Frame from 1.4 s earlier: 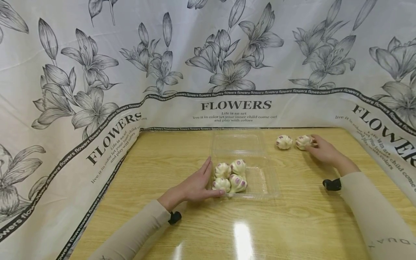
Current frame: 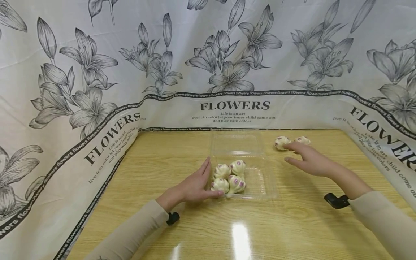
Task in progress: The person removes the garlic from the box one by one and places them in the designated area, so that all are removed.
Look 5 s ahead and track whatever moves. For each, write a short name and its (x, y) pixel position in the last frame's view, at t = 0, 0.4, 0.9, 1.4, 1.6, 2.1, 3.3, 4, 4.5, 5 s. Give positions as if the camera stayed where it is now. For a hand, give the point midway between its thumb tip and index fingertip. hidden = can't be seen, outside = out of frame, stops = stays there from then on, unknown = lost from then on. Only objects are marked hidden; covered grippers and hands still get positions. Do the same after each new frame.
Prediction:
white garlic bulb with purple marks: (237, 168) (237, 168) (237, 168) (237, 168) (237, 168) (237, 168) (244, 169) (246, 172) (246, 172) (240, 169)
right hand: (289, 152) (277, 158) (266, 164) (257, 166) (255, 166) (249, 164) (251, 167) (255, 165) (253, 169) (257, 170)

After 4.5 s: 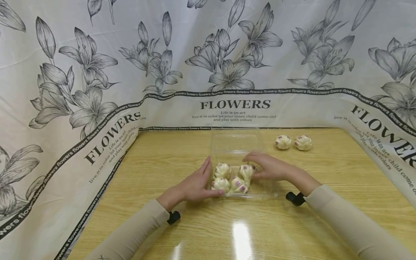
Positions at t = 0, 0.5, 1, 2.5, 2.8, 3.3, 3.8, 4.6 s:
white garlic bulb with purple marks: (246, 171) (241, 169) (241, 169) (242, 169) (242, 169) (245, 165) (252, 163) (270, 159)
right hand: (253, 168) (257, 169) (252, 165) (247, 167) (247, 165) (250, 163) (257, 161) (275, 157)

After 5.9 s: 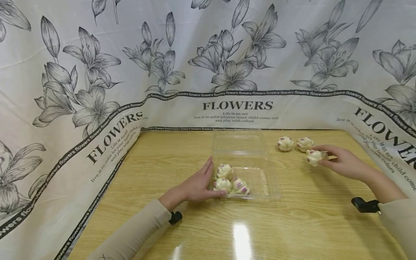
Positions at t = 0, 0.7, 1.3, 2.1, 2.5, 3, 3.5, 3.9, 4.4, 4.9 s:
white garlic bulb with purple marks: (316, 157) (328, 150) (330, 146) stops
right hand: (320, 154) (334, 147) (337, 141) (334, 139) (335, 140) (340, 142) (347, 138) (332, 139) (311, 144) (295, 149)

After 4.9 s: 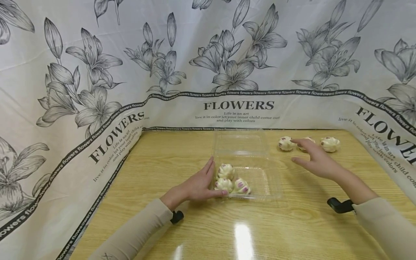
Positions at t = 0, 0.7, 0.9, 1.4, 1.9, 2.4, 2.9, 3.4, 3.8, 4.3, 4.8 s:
white garlic bulb with purple marks: (226, 172) (226, 172) (226, 172) (226, 172) (226, 172) (226, 172) (226, 172) (231, 170) (233, 168) stops
right hand: (296, 149) (281, 155) (276, 159) (267, 166) (258, 174) (249, 180) (246, 183) (248, 184) stops

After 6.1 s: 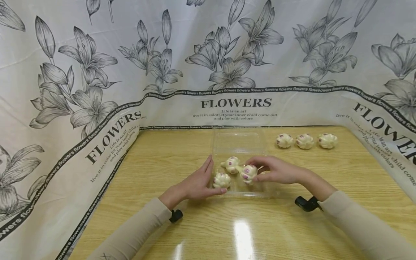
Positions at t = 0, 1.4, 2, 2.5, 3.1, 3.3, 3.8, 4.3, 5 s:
white garlic bulb with purple stripes: (249, 173) (283, 161) (291, 162) stops
right hand: (254, 172) (288, 159) (296, 160) (297, 158) (297, 156) (297, 156) (300, 157) (307, 158) (303, 155)

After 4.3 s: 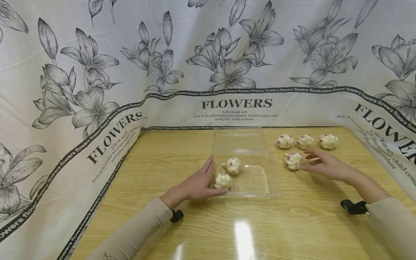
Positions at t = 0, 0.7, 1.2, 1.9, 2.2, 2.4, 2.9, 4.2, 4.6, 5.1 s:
right hand: (308, 158) (304, 156) (284, 160) (261, 169) (254, 167) (251, 165) (246, 164) (239, 167) stops

